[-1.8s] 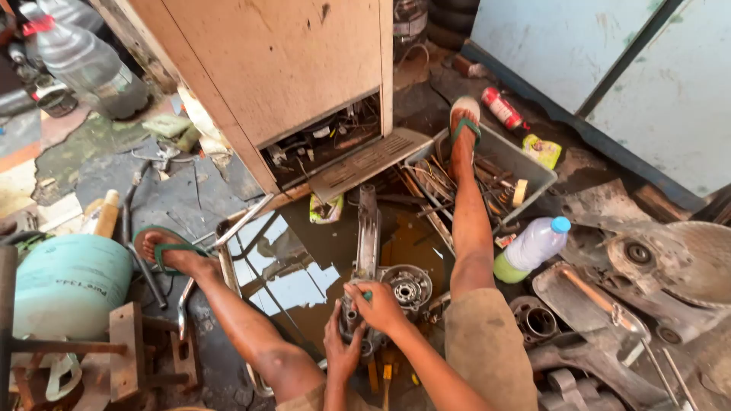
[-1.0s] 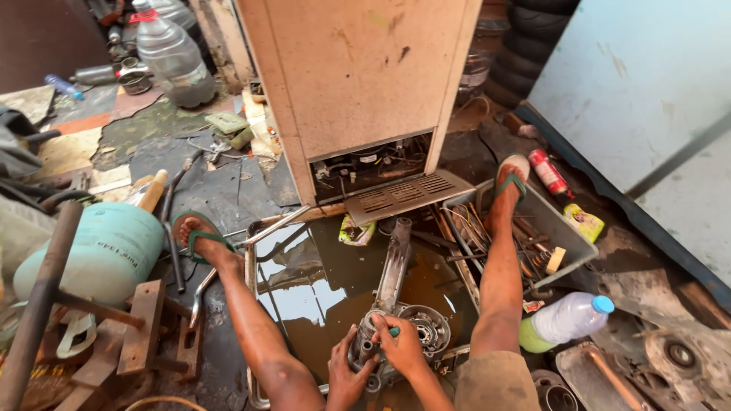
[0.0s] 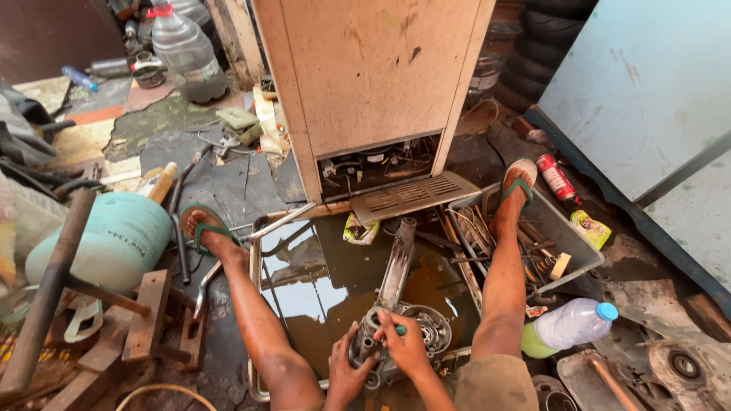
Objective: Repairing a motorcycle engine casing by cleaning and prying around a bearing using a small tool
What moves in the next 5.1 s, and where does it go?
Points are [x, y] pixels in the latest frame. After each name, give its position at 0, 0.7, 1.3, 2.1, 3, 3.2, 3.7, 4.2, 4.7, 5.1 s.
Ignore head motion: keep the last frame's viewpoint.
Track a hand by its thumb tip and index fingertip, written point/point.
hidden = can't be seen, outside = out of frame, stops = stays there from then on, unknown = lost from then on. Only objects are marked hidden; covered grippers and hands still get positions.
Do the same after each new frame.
green-handled screwdriver: [396, 330] [408, 337] [410, 361] [412, 364] [408, 376] [413, 387] [411, 371] [421, 366] [408, 349] [404, 343]
left hand: [376, 355]/[357, 325] [378, 357]/[359, 327] [382, 372]/[355, 342] [374, 375]/[357, 357] [373, 397]/[364, 376] [375, 395]/[363, 372] [381, 382]/[365, 365] [383, 372]/[363, 357] [385, 373]/[362, 363] [385, 372]/[361, 363]
right hand: [379, 311]/[376, 339] [391, 319]/[386, 344] [391, 347]/[380, 358] [400, 359]/[394, 366] [413, 384]/[405, 367] [418, 397]/[414, 375] [414, 376]/[407, 368] [419, 373]/[416, 362] [413, 360]/[407, 349] [412, 362]/[405, 346]

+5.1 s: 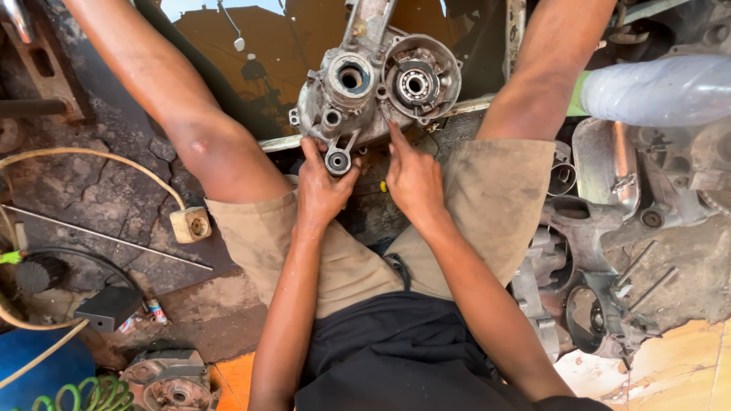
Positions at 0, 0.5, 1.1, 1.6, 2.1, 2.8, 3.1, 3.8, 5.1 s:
green-handled screwdriver: [388, 123] [395, 136] [400, 136] hidden hidden hidden hidden hidden [440, 55]
right hand: [397, 153]/[389, 127] [389, 140]/[391, 114] [394, 143]/[394, 117] [429, 88]/[414, 66] [438, 83]/[424, 61] [435, 99]/[410, 73] [434, 100]/[408, 74] [432, 72]/[406, 64] [453, 67]/[444, 48]

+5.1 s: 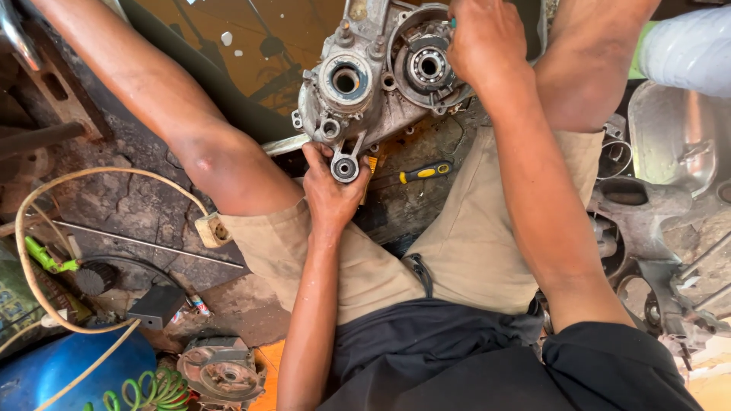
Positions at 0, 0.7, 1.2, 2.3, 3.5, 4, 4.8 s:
metal engine casing: [372, 71] [372, 73] [374, 70] [375, 67] [370, 113] [368, 147] [367, 124]
green-handled screwdriver: [452, 25] hidden hidden [480, 58] [485, 67] [468, 66] [472, 65]
left hand: [364, 162]/[328, 159] [362, 163]/[325, 158] [364, 161]/[327, 158] [364, 159]/[328, 157] [353, 188]/[339, 182] [335, 236]/[326, 230] [346, 229]/[342, 220]
right hand: [469, 39]/[457, 16] [425, 45]/[426, 38] [483, 28]/[471, 21] [511, 48]/[489, 56] [500, 73]/[491, 69] [473, 74]/[468, 67] [449, 108]/[427, 84]

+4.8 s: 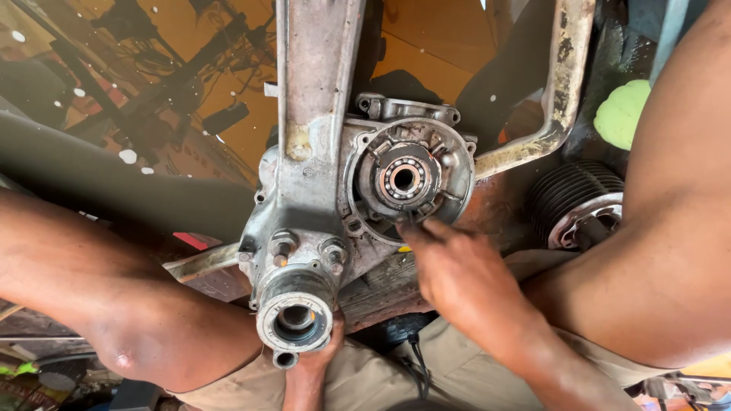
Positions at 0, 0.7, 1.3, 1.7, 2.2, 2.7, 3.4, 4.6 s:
metal engine casing: [333, 194] [327, 191] [332, 192] [332, 190] [333, 192] [337, 200] [338, 224] [340, 239]
green-handled screwdriver: [457, 231] [462, 216] [485, 210] [485, 211] [477, 234] [475, 228] [460, 206] [459, 204]
left hand: [324, 336]/[319, 326] [331, 304]/[323, 291] [336, 303]/[324, 290] [335, 299]/[318, 289] [337, 301]/[314, 292] [336, 299]/[297, 306] [334, 309]/[294, 320] [337, 317]/[295, 322]
right hand: [430, 264]/[401, 222] [481, 236]/[462, 215] [491, 219]/[470, 201] [490, 223]/[470, 205] [476, 231]/[468, 225] [476, 227]/[485, 237] [462, 201]/[468, 211] [456, 204]/[463, 216]

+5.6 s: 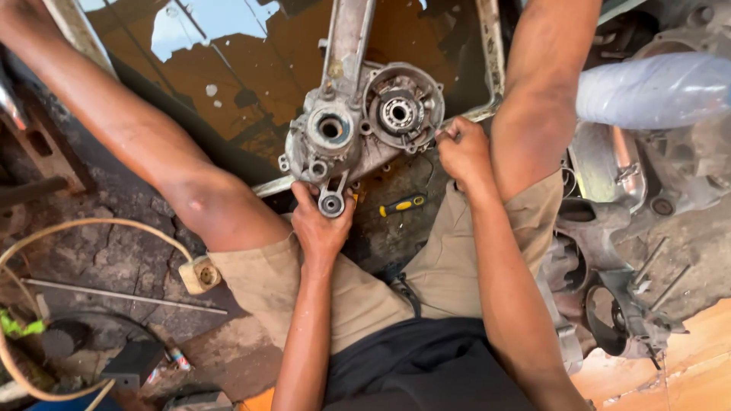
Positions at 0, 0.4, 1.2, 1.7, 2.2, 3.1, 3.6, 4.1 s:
green-handled screwdriver: [443, 134] [440, 123] [442, 127] [438, 131] [437, 131] [436, 131] [432, 116] [437, 120]
right hand: [442, 129]/[446, 138] [434, 122]/[440, 133] [438, 126]/[444, 137] [435, 128]/[441, 138] [434, 135]/[437, 140] [431, 129]/[438, 143] [434, 116]/[441, 129] [437, 111]/[440, 124]

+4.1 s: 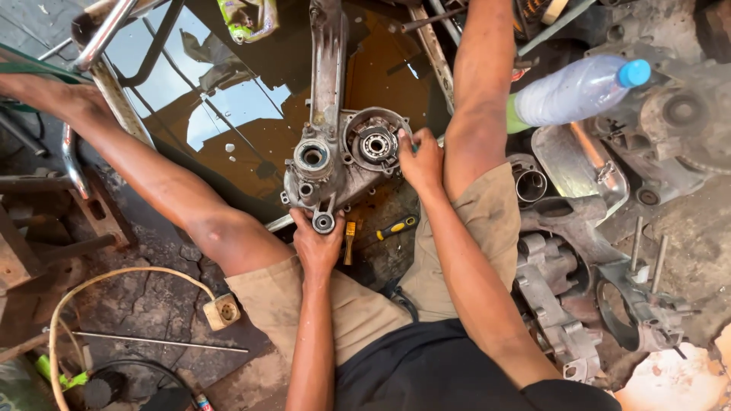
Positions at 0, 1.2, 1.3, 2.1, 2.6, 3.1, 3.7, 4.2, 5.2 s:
green-handled screwdriver: [407, 139] [354, 200] [357, 196] [380, 178] [356, 198] [369, 173] [362, 173] [333, 186] [371, 170]
right hand: [403, 131]/[411, 143] [363, 210]/[343, 190] [368, 203]/[348, 184] [385, 183]/[373, 173] [356, 205]/[351, 188] [369, 174]/[368, 168] [360, 175]/[358, 170] [316, 189]/[326, 183] [364, 153]/[369, 171]

